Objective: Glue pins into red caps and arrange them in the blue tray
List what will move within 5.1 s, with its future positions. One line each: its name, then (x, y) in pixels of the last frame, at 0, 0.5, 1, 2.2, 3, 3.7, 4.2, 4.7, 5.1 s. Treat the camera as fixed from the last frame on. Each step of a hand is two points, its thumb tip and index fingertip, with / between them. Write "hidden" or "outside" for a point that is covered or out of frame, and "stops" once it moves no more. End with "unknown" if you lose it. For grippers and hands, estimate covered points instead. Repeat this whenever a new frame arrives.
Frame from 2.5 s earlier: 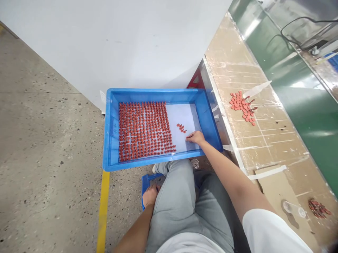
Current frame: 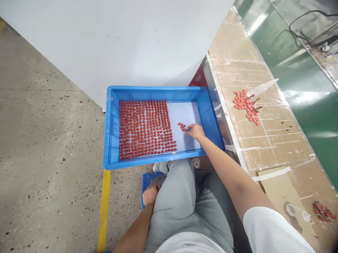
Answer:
red cap with pin: (187, 130) (186, 131) (182, 136) (174, 139) stops
red cap with pin: (183, 129) (183, 129) (183, 129) (183, 132) (180, 133) (178, 133) stops
right hand: (186, 133)/(187, 129) (186, 135)/(185, 132) (181, 140)/(179, 137) (183, 137)/(180, 134) (180, 136)/(178, 134) (176, 136)/(176, 134) stops

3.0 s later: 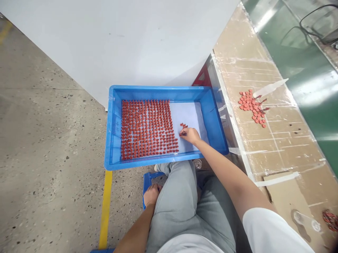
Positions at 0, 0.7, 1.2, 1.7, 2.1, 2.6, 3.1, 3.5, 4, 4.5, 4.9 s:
red cap with pin: (182, 134) (180, 134) (179, 135) (179, 135) (179, 135) (176, 136) stops
red cap with pin: hidden hidden hidden hidden hidden (185, 127) (186, 127) (186, 127) (183, 132) (182, 133) (180, 132)
right hand: (182, 137)/(180, 134) (178, 137)/(178, 134) (179, 138)/(176, 135) (179, 138)/(177, 135) (180, 138)/(177, 135) (187, 130)/(189, 126) (183, 128)/(189, 123) (184, 129)/(186, 122) (182, 134)/(181, 125) (181, 135)/(180, 128) (179, 135)/(178, 128)

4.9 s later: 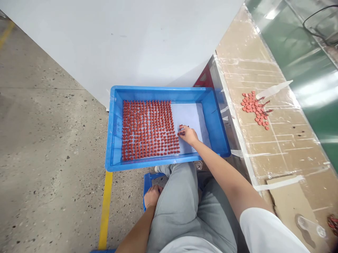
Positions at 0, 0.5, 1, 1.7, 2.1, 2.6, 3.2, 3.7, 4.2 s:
right hand: (181, 136)/(179, 129) (180, 136)/(178, 128) (183, 133)/(181, 125) (183, 129)/(181, 123) (183, 132)/(182, 126) (184, 131)/(182, 131) (182, 132)/(182, 129) stops

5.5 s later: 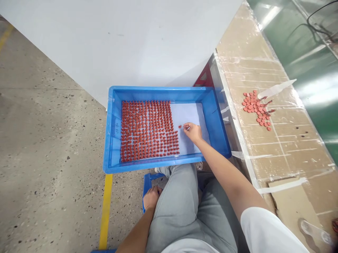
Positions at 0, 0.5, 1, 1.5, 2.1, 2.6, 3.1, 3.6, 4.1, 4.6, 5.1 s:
red cap with pin: (187, 128) (179, 127) (178, 128) (178, 127) (178, 127) (177, 128) stops
red cap with pin: (180, 126) (180, 126) (180, 126) (180, 126) (180, 126) (180, 126) (180, 126) (180, 126) (180, 126) (188, 126) (180, 124)
right hand: (184, 130)/(183, 126) (180, 128)/(178, 124) (179, 129)/(177, 123) (178, 129)/(176, 123) (178, 129)/(175, 123) (180, 129)/(174, 124) (180, 129)/(173, 124) (180, 129)/(174, 124) (191, 121)/(191, 117) (185, 128)/(185, 126) (182, 127)/(180, 121)

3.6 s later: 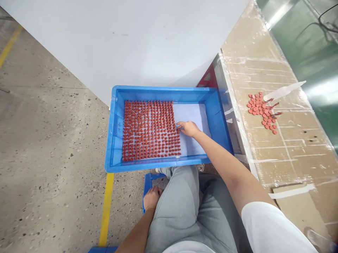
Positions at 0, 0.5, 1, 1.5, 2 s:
right hand: (182, 130)/(176, 124) (193, 122)/(193, 118) (187, 129)/(187, 127) (184, 128)/(182, 122) (180, 128)/(178, 123)

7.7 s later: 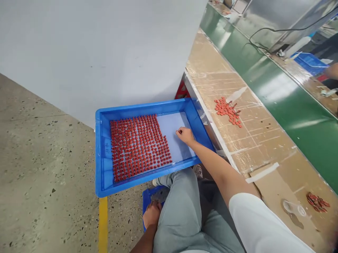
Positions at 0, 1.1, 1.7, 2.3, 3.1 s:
red cap with pin: hidden (185, 135) (185, 136) (175, 143) (172, 141)
right hand: (177, 131)/(178, 133) (184, 137)/(184, 133) (182, 136)/(184, 136) (173, 146)/(172, 144) (172, 143)/(170, 141)

